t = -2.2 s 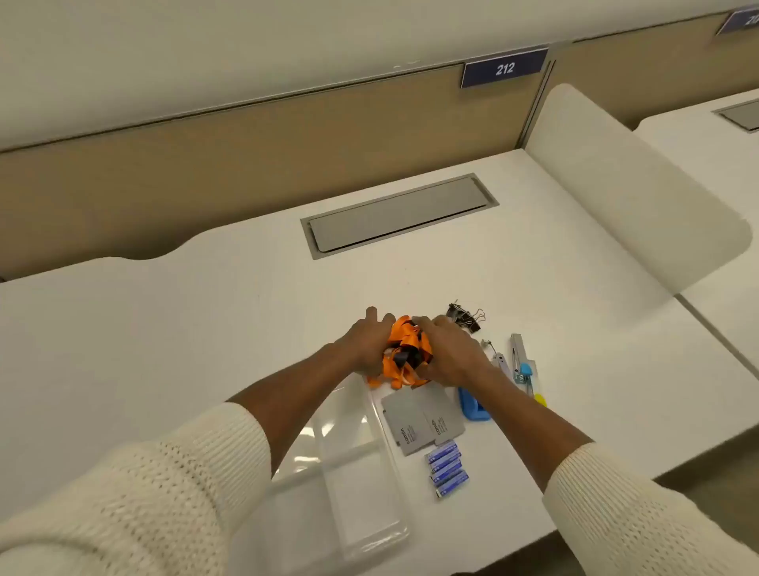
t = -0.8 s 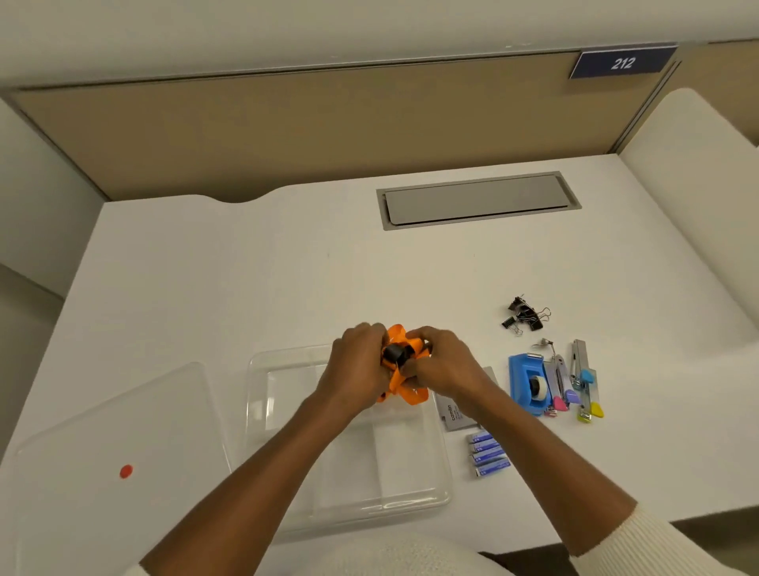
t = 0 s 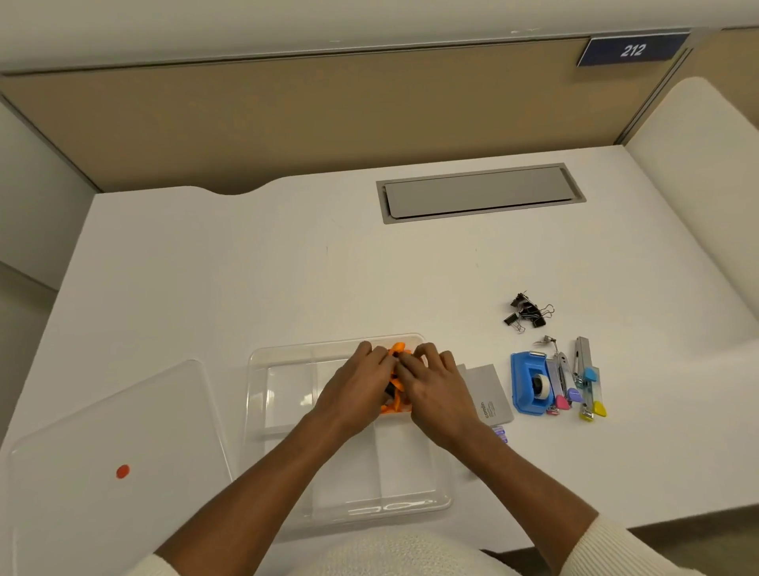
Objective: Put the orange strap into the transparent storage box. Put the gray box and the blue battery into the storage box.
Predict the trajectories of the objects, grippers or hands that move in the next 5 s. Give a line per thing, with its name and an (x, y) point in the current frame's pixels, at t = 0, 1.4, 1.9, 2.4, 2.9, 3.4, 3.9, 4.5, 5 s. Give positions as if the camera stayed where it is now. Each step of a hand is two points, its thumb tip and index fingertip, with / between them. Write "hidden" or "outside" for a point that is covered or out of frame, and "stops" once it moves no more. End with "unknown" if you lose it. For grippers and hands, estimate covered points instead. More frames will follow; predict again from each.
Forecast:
flat gray box: (486, 395) (496, 401) (491, 399) (502, 400) (464, 374) (352, 375) (346, 391) stops
bunch of blue batteries: (500, 435) (495, 456) (515, 475) (546, 470) (519, 453) (467, 437) (448, 444) (441, 447) (433, 447)
left hand: (388, 387)/(394, 368) (474, 408)/(482, 362) (471, 428)/(477, 363) (503, 429)/(507, 369) (492, 405)/(467, 347) (374, 408)/(355, 352) (352, 417)/(360, 363) (337, 394)/(351, 357) (338, 387)/(342, 387)
right hand: (416, 394)/(403, 370) (487, 489)/(483, 437) (498, 481)/(510, 439) (521, 480)/(548, 446) (489, 459)/(519, 426) (445, 449)/(469, 412) (427, 458)/(450, 418) (420, 460)/(442, 417) (413, 459)/(435, 415)

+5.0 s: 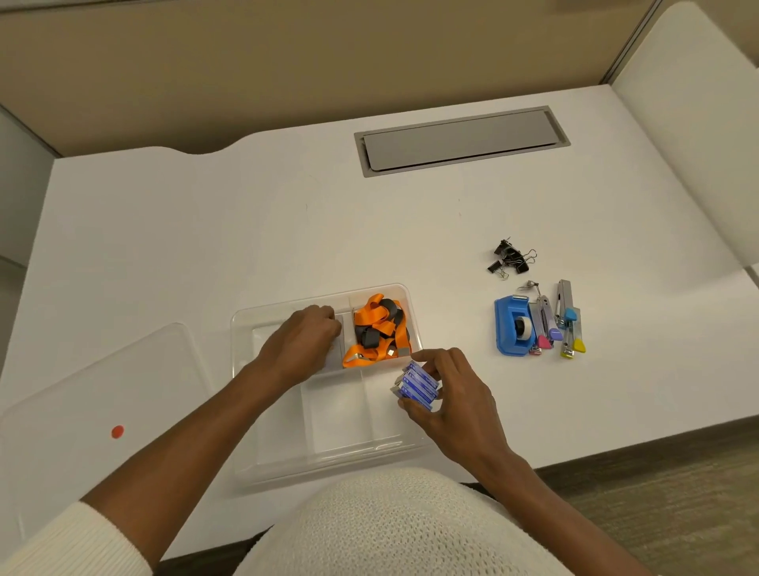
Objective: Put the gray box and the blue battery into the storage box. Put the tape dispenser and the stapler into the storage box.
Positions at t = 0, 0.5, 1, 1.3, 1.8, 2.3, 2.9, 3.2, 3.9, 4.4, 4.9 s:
orange strap with black clips: (378, 330) (380, 329) (392, 324) (392, 329) (397, 335) (396, 339) (403, 335) (412, 340) (389, 327) stops
bunch of blue batteries: (417, 386) (405, 398) (388, 417) (381, 415) (382, 417) (382, 427) (386, 423) (395, 423) stops
blue tape dispenser: (515, 325) (515, 325) (515, 325) (515, 325) (515, 325) (515, 325) (515, 325) (515, 325) (521, 326) (509, 323) (372, 332)
pink and purple tipped staplers: (546, 323) (546, 323) (546, 323) (546, 323) (546, 323) (546, 323) (546, 323) (546, 323) (547, 323) (540, 319) (531, 317)
left hand: (324, 339)/(329, 339) (366, 351)/(357, 345) (393, 340)/(389, 337) (386, 329)/(375, 326) (392, 332)/(388, 300) (394, 349)/(405, 312) (400, 339)/(403, 299) (407, 336)/(407, 308) (526, 370)/(517, 286) (509, 357)/(507, 292) (394, 367)/(354, 302)
right hand: (399, 398)/(419, 357) (388, 415)/(397, 373) (403, 433)/(384, 400) (395, 437)/(377, 397) (382, 439)/(369, 391) (390, 431)/(372, 399) (393, 426)/(376, 394) (407, 388)/(404, 371) (551, 337)/(568, 318) (529, 332)/(554, 309) (532, 333)/(542, 317)

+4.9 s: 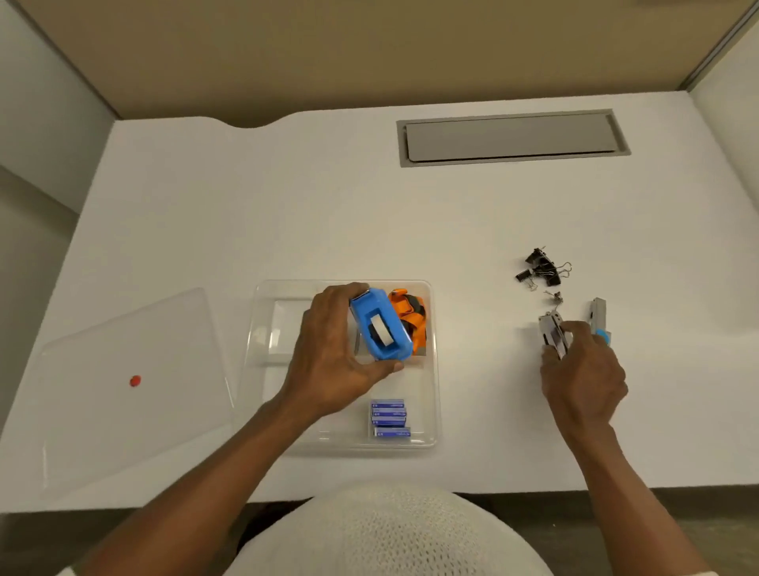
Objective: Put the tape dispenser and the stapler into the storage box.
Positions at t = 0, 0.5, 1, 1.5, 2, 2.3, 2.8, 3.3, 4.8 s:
blue tape dispenser: (381, 324) (282, 319) (294, 328) (297, 327) (291, 327) (292, 327) (307, 323) (287, 322) (287, 322)
pink and purple tipped staplers: (554, 334) (429, 357) (329, 390) (321, 386) (322, 399) (324, 396) (334, 397) (324, 408) (324, 408)
blue and yellow tipped staplers: (600, 323) (600, 323) (600, 323) (600, 323) (600, 323) (600, 323) (600, 323) (600, 323) (348, 394)
left hand: (397, 363)/(366, 291) (291, 355)/(282, 288) (296, 354)/(293, 304) (293, 353)/(290, 311) (290, 357)/(275, 330) (287, 369)/(269, 348) (305, 357)/(289, 340) (332, 381)/(329, 334) (313, 360)/(319, 354)
right hand: (553, 351)/(566, 336) (404, 364)/(429, 336) (322, 402)/(335, 375) (309, 404)/(324, 370) (310, 418)/(322, 397) (312, 416)/(320, 389) (330, 411)/(336, 397) (470, 351)/(479, 344) (334, 381)/(351, 355)

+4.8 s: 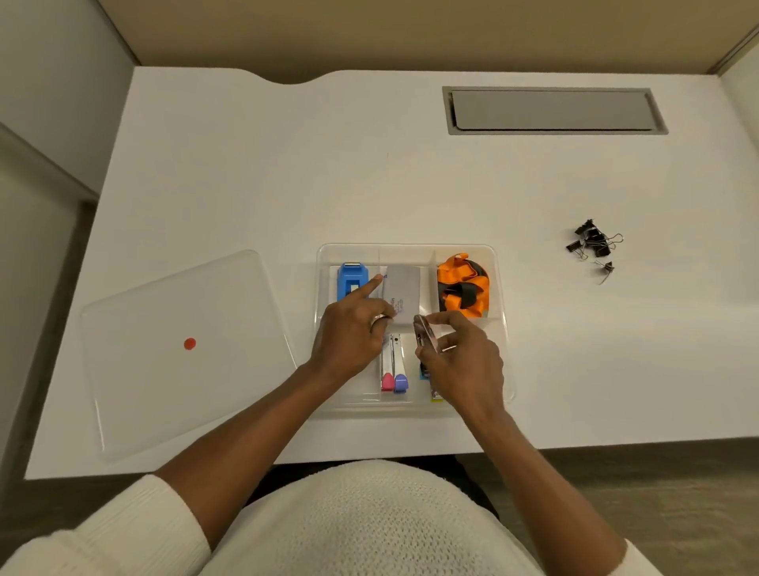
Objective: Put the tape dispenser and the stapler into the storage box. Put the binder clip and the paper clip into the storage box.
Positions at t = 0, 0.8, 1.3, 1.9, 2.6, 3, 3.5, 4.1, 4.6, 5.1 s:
bunch of black binder clips: (586, 235) (586, 235) (586, 235) (586, 235) (597, 237) (591, 239) (574, 247) (558, 238) (563, 255) (485, 213)
bunch of black binder clips: (600, 246) (600, 246) (600, 246) (600, 246) (611, 247) (606, 248) (605, 251) (624, 255) (609, 267) (544, 259)
left hand: (387, 322)/(392, 316) (389, 322)/(390, 317) (388, 329)/(389, 321) (495, 284)/(490, 275) (565, 259)/(606, 208) (577, 253)/(585, 236) (565, 251)/(571, 249) (554, 252)/(558, 243) (547, 252)/(555, 253) (490, 232)/(497, 220)
right hand: (417, 340)/(431, 316) (398, 376)/(409, 351) (406, 379)/(406, 366) (569, 296)/(591, 280) (584, 267)/(625, 231) (585, 254)/(597, 242) (593, 260)/(599, 253) (618, 266)/(625, 264) (604, 273)/(611, 273) (541, 266)/(548, 261)

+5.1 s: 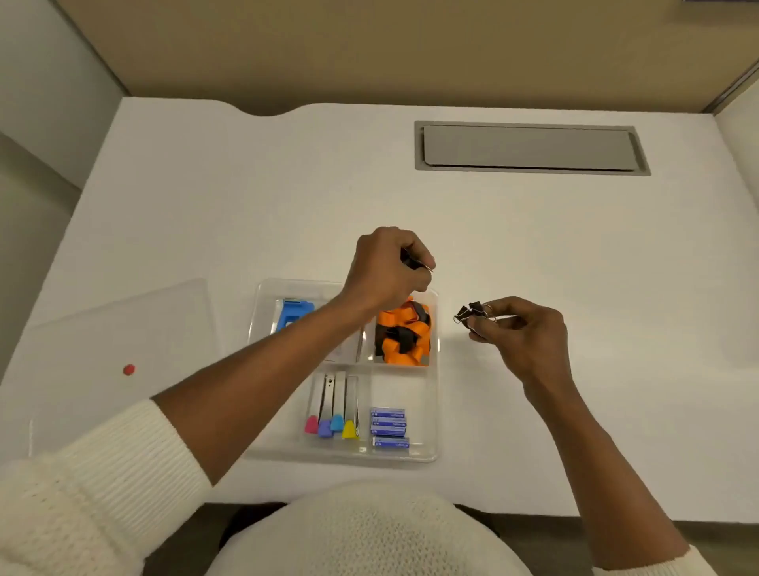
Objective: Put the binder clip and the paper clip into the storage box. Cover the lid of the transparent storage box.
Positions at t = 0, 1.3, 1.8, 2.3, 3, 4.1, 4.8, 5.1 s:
bunch of black binder clips: (413, 261) (237, 410) (220, 420) (220, 420) (220, 420) (220, 420) (220, 420) hidden
bunch of black binder clips: (472, 312) (289, 388) (293, 390) stops
small black binder clip: hidden (323, 337) (323, 337) (328, 335) hidden (280, 425) hidden hidden
left hand: (419, 280)/(425, 268) (253, 405)/(238, 396) (236, 409)/(226, 410) (232, 410)/(226, 411) (231, 412)/(229, 410) (231, 409)/(229, 408) (101, 385)/(85, 398) (93, 385)/(38, 398)
right hand: (470, 319)/(478, 314) (290, 385)/(279, 377) (272, 411)/(262, 397) (323, 337)/(328, 323) (268, 413)/(266, 399) (320, 350)/(334, 311) (145, 406)/(171, 348) (139, 404)/(190, 342)

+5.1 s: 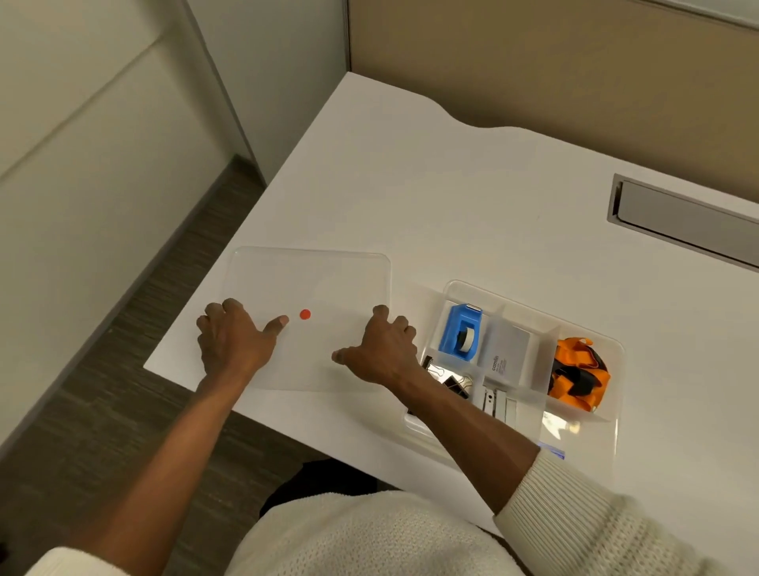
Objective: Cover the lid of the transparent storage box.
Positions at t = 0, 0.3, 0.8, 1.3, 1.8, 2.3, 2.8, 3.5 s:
transparent lid with red dot: (305, 315) (304, 315) (299, 300) (422, 327) (521, 386) (531, 387) (521, 387) (521, 387)
left hand: (287, 320)/(237, 313) (286, 310)/(224, 305) (268, 285)/(213, 287) (373, 303)/(331, 284) (467, 383)/(429, 332) (509, 374)/(459, 295) (489, 376)/(464, 304) (495, 376)/(465, 307)
right hand: (333, 353)/(378, 313) (333, 349)/(372, 314) (328, 316)/(373, 295) (473, 375)/(515, 345) (564, 444)/(607, 425) (560, 391)/(619, 352) (547, 397)/(605, 354) (549, 394)/(589, 356)

